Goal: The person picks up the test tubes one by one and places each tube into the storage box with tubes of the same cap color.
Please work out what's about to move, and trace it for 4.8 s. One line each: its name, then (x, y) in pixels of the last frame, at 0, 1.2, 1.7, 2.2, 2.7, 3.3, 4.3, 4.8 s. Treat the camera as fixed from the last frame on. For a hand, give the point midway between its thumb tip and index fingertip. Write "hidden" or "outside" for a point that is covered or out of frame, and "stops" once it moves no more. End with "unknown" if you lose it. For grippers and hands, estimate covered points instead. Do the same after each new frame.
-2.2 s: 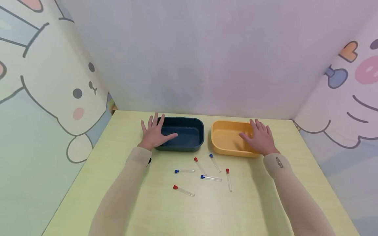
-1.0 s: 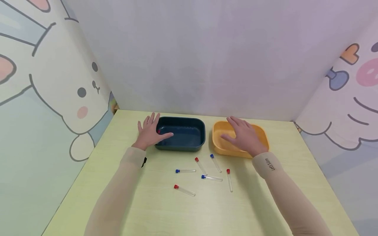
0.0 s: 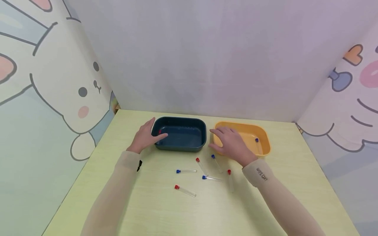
red-capped test tube: (202, 167) (202, 167) (201, 165) (201, 164) (200, 164) (197, 163) (193, 151) (192, 144)
left hand: (159, 126) (156, 130) stops
right hand: (211, 139) (202, 162) (200, 165) (198, 165) (198, 164) (194, 164) (190, 150) (186, 141)

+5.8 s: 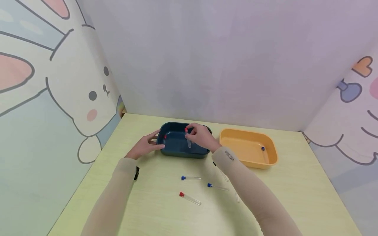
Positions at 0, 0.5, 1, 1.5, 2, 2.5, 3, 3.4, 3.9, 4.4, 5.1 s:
red-capped test tube: (188, 138) (185, 136) (177, 137) (175, 141) stops
right hand: (185, 133) (183, 131) (176, 133) (174, 137) (174, 140) (173, 140) (173, 140) (176, 139) (181, 136) (187, 134) (187, 142)

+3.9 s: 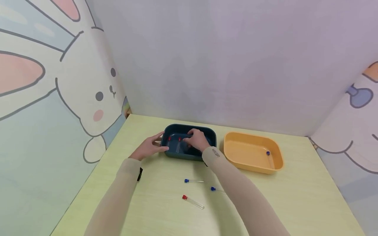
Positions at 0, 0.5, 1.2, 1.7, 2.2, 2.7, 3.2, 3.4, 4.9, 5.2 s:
right hand: (185, 138) (191, 136) (192, 145) (193, 156) (192, 170) (190, 182) (187, 193) (187, 196) (187, 204) (187, 204)

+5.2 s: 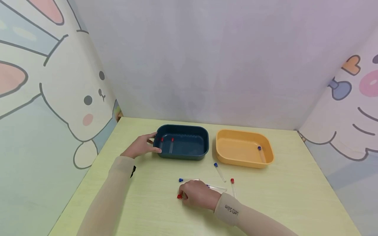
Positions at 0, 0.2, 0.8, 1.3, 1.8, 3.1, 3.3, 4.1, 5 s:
red-capped test tube: (184, 199) (184, 197) (184, 190) (186, 183) (186, 179) (191, 165) (192, 160) (193, 153) (188, 140)
right hand: (181, 203) (181, 202) (182, 192) (183, 186) (183, 182) (187, 166) (189, 161) (188, 148) (187, 134)

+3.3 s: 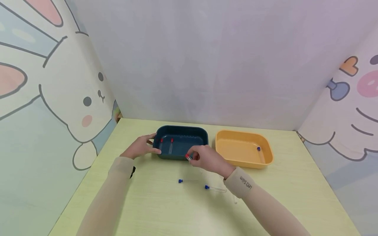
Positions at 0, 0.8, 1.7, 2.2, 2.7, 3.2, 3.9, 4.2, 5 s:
red-capped test tube: (192, 161) (193, 153) (188, 140) (186, 139) (185, 142) (184, 144) stops
right hand: (188, 162) (188, 149) (186, 135) (185, 134) (184, 137) (184, 141) (184, 142) stops

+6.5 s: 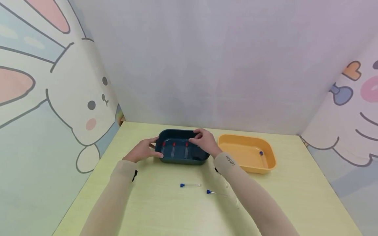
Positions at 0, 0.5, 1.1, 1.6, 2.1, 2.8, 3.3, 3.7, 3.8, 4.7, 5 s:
red-capped test tube: (237, 201) (237, 201) (237, 201) (237, 201) (237, 201) (237, 201) (236, 196) (235, 195) (234, 194) (224, 174) (220, 164)
right hand: (191, 137) (201, 139) (216, 158) (230, 176) (237, 190) (235, 200) (235, 199) (234, 197) (233, 197) (222, 176) (217, 166)

